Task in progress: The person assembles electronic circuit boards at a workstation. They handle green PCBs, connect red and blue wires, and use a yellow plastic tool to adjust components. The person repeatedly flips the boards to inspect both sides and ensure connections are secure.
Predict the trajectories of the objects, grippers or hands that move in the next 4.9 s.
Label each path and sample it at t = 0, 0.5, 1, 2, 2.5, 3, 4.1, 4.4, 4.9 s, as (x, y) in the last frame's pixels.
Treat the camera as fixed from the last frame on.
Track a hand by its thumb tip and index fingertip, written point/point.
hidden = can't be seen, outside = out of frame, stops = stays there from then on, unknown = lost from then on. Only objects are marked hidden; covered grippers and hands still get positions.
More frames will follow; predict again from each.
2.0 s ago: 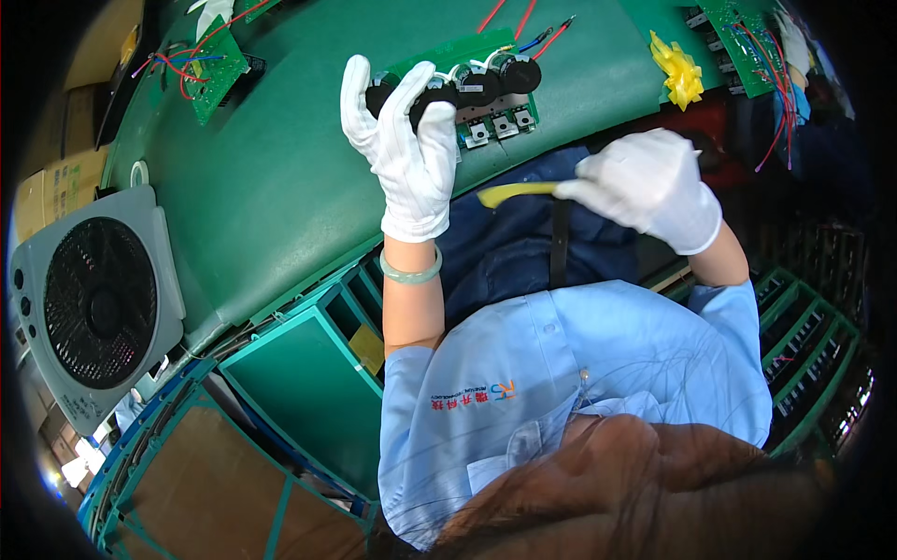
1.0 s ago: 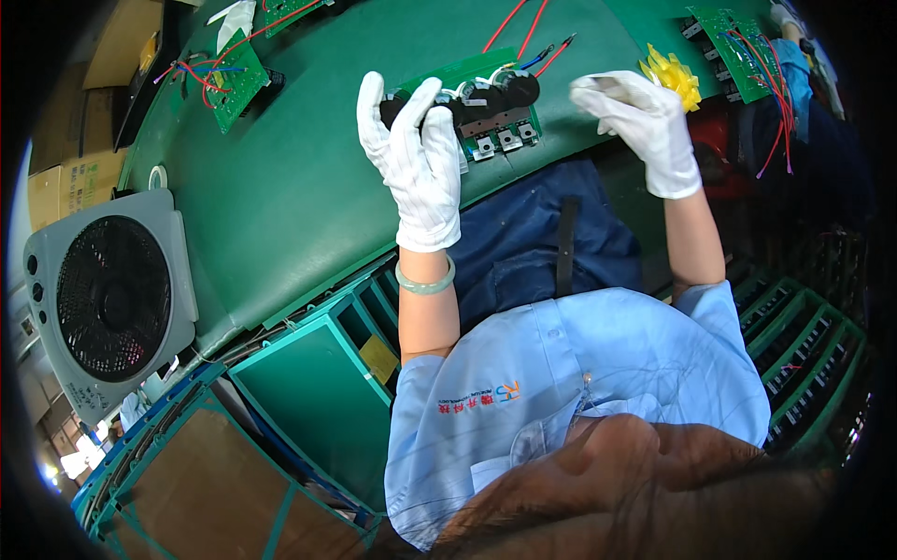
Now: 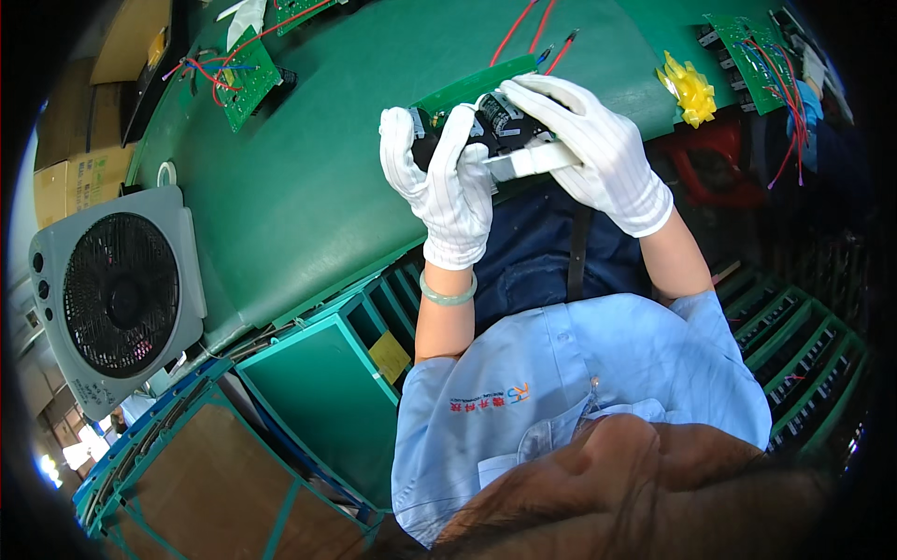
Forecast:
green circuit board with capacitors and wires: (484, 123) (550, 115) (679, 146) (652, 140) (525, 81) (474, 96) (480, 94) (479, 96) (474, 101)
flat metal blade with taped handle: (524, 162) hidden hidden hidden hidden (558, 165) (563, 159) (556, 188) (632, 189)
left hand: (481, 147)/(464, 115) (492, 135)/(483, 115) (718, 230)/(718, 204) (653, 190)/(659, 161) (447, 39)/(449, 48) (390, 74)/(395, 67) (384, 71)/(407, 91) (387, 75)/(404, 88) (389, 89)/(407, 97)
right hand: (554, 135)/(525, 92) (590, 126)/(614, 106) (673, 174)/(652, 132) (615, 155)/(627, 133) (610, 158)/(619, 120) (556, 176)/(568, 168) (566, 172)/(574, 166) (561, 190)/(558, 180) (624, 188)/(617, 172)

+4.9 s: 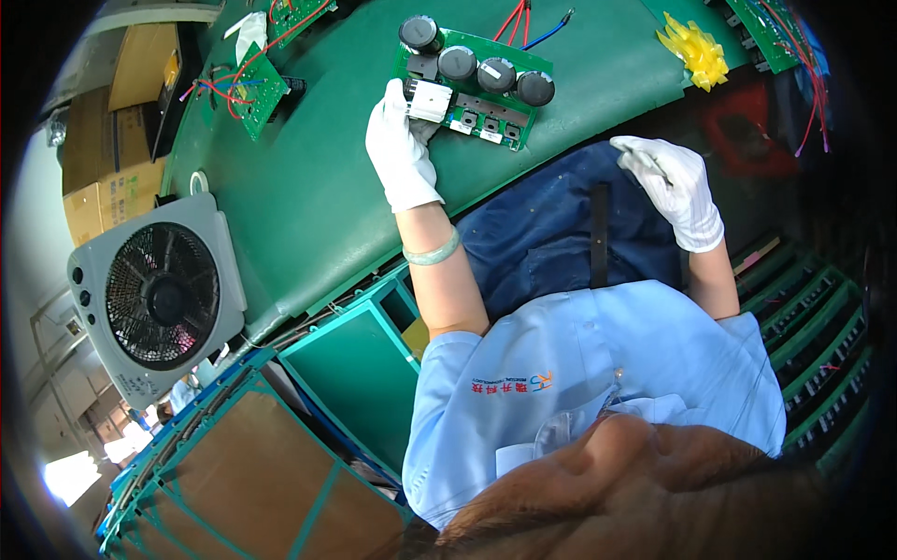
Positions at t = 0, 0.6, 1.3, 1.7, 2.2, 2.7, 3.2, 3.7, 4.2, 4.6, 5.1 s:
green circuit board with capacitors and wires: (472, 87) (480, 106) (489, 106) (490, 105) (489, 104) (489, 105) (476, 122) (464, 112) (475, 114) (468, 121) (470, 121)
flat metal blade with taped handle: (642, 161) (615, 76) (585, 54) (589, 54) (588, 55) (585, 51) (533, 40) (513, 87) (523, 78) (550, 45) (551, 51)
left hand: (386, 87)/(408, 91) (393, 117)/(412, 108) (393, 125)/(419, 115) (387, 123)/(415, 115) (378, 138)/(412, 116) (392, 139)/(408, 117) (426, 174)/(412, 169) (507, 141)/(431, 64) (495, 125)/(449, 68) (355, 141)/(340, 116) (414, 132)/(380, 103)
right hand: (633, 160)/(624, 144) (587, 85)/(572, 62) (562, 74)/(557, 74) (564, 75)/(563, 76) (570, 77)/(562, 73) (566, 73)/(559, 72) (525, 50)/(519, 29) (516, 145)/(478, 49) (506, 117)/(486, 58) (523, 68)/(504, 51) (525, 74)/(503, 57)

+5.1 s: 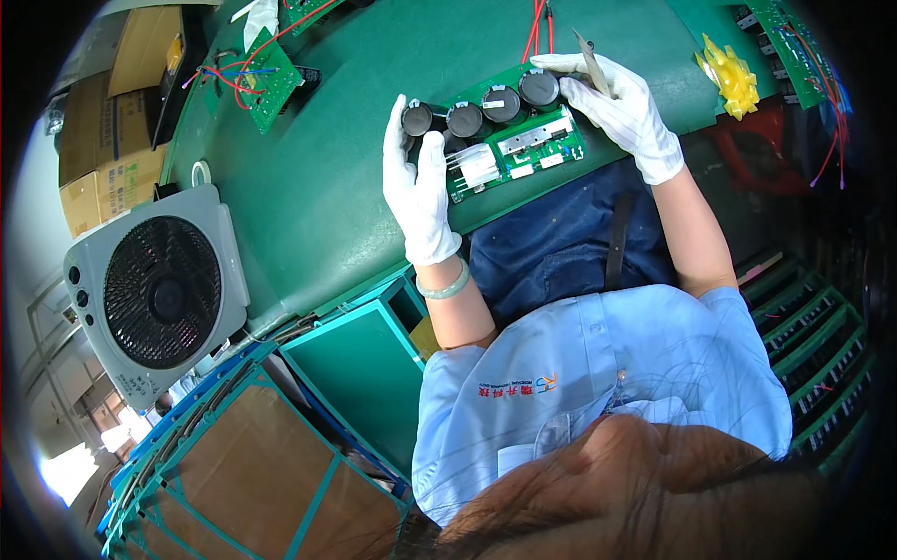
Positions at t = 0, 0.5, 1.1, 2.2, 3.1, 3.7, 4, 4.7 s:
green circuit board with capacitors and wires: (500, 130) (502, 139) (495, 150) (480, 166) (473, 185) (469, 147) (460, 150) (458, 162)
flat metal blade with taped handle: (591, 64) (608, 75) (583, 94) (523, 121) (516, 172) (421, 72) (406, 77) (420, 120)
left hand: (439, 137)/(403, 103) (438, 150)/(402, 112) (428, 135)/(395, 106) (516, 203)/(480, 177) (508, 214)/(472, 190) (415, 163)/(405, 133) (408, 171)/(403, 138) (415, 189)/(405, 148)
right hand: (562, 86)/(540, 65) (569, 98)/(548, 73) (556, 116)/(539, 89) (512, 155)/(500, 106) (502, 193)/(487, 135) (448, 88)/(428, 56) (450, 94)/(423, 60) (474, 121)/(431, 80)

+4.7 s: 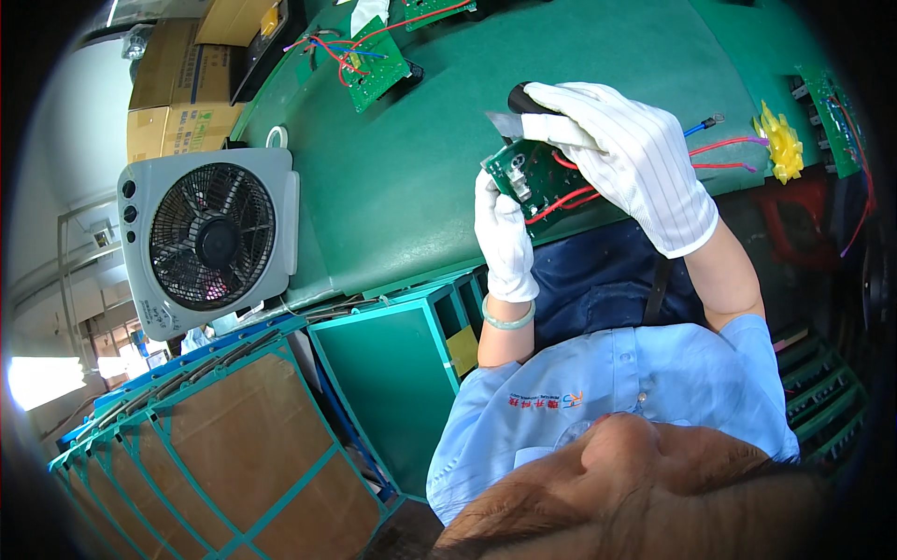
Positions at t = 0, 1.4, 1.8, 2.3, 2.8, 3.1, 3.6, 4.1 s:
green circuit board with capacitors and wires: (549, 174) (619, 214) (526, 141) (556, 175) (576, 184) (579, 184) (584, 181) (599, 156)
flat metal blade with taped handle: (530, 127) (726, 217) (689, 192) (696, 171) (710, 152) (714, 147) (716, 144) (685, 144)
left hand: (505, 190)/(497, 154) (634, 255)/(621, 222) (517, 161)/(494, 152) (480, 181)/(522, 141) (492, 191)/(563, 158) (515, 193)/(562, 169) (519, 193)/(573, 170) (628, 215)/(578, 187)
right hand: (572, 141)/(548, 97) (691, 211)/(671, 186) (643, 185)/(613, 134) (648, 165)/(616, 121) (662, 154)/(638, 115) (665, 150)/(641, 111) (671, 149)/(646, 114) (656, 146)/(643, 121)

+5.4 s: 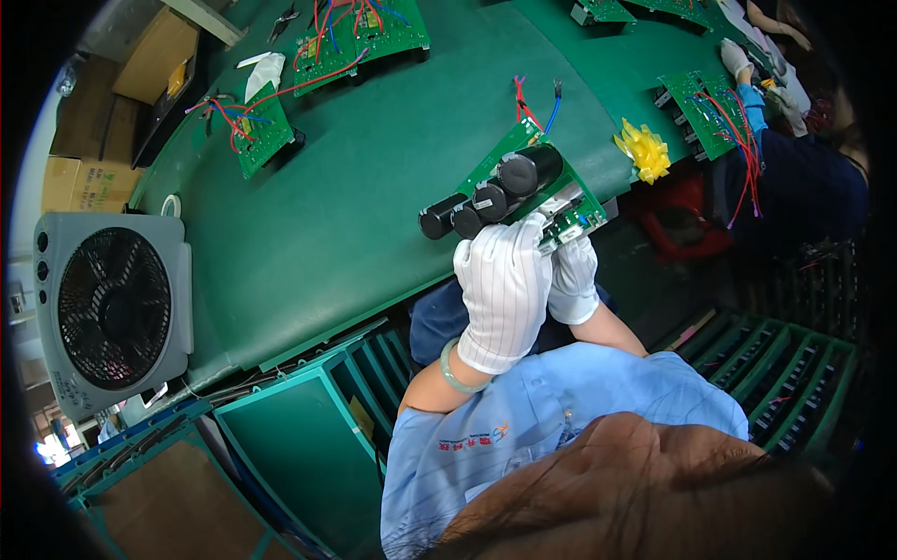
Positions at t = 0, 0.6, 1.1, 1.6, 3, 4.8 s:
green circuit board with capacitors and wires: (526, 193) (450, 200) (436, 218) (264, 436) (315, 481) (315, 481)
green circuit board with capacitors and wires: (262, 132) (262, 132) (262, 132) (262, 132) (262, 132) (429, 200)
flat metal blade with taped handle: hidden (566, 238) (561, 251) (495, 247) (549, 152) (513, 144)
left hand: (538, 256)/(535, 224) (463, 237)/(426, 207) (423, 260)/(401, 205) (264, 460)/(254, 440) (260, 187)/(226, 197) (400, 220)/(354, 203)
right hand: (564, 236)/(549, 203) (525, 243)/(491, 206) (518, 261)/(468, 220) (462, 247)/(428, 230) (530, 156)/(514, 142) (494, 162)/(482, 148)

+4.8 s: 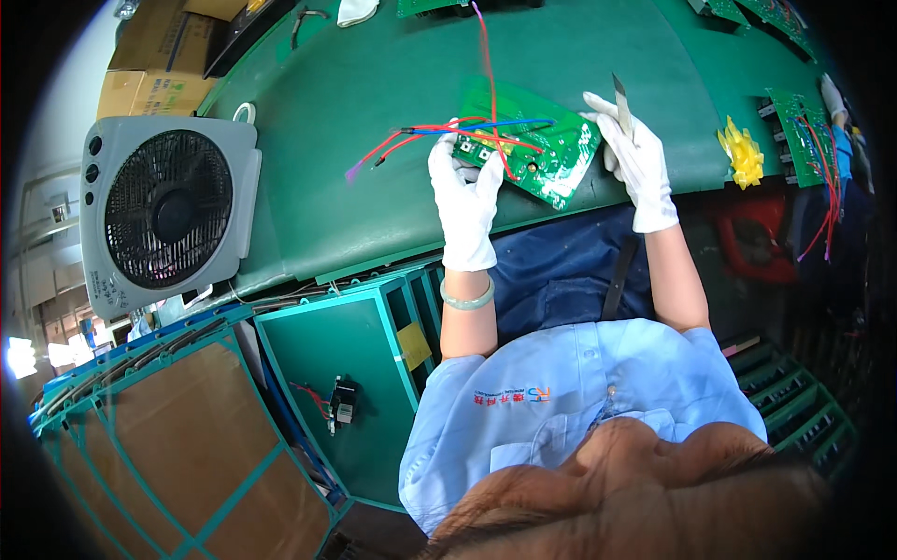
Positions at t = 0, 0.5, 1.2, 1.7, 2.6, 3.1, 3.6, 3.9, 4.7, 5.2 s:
green circuit board with capacitors and wires: (530, 141) (554, 156) (526, 156) (533, 164) (552, 169) (558, 166) (548, 159) (548, 161) (552, 150) (541, 154)
flat metal blade with taped handle: (622, 108) (632, 142) (644, 197) (601, 157) (615, 180) (612, 163) hidden hidden hidden (611, 144)
yellow tape strip: (493, 141) (540, 128) (548, 135) (560, 150) (581, 159) (578, 157) (722, 121) hidden hidden hidden
left hand: (497, 155)/(450, 129) (511, 165)/(455, 126) (504, 194)/(492, 157) (511, 155)/(477, 126) (532, 162)/(494, 127) (540, 162)/(502, 123) (525, 151)/(495, 126) (485, 141)/(484, 127) (510, 154)/(494, 125) (500, 160)/(481, 127)
right hand: (601, 120)/(589, 104) (634, 227)/(618, 196) (635, 199)/(626, 161) (623, 178)/(618, 145) (629, 197)/(635, 174) (636, 178)/(619, 165) (734, 147)/(730, 113) (758, 191)/(761, 172) (642, 179)/(636, 162) (640, 162)/(652, 136)

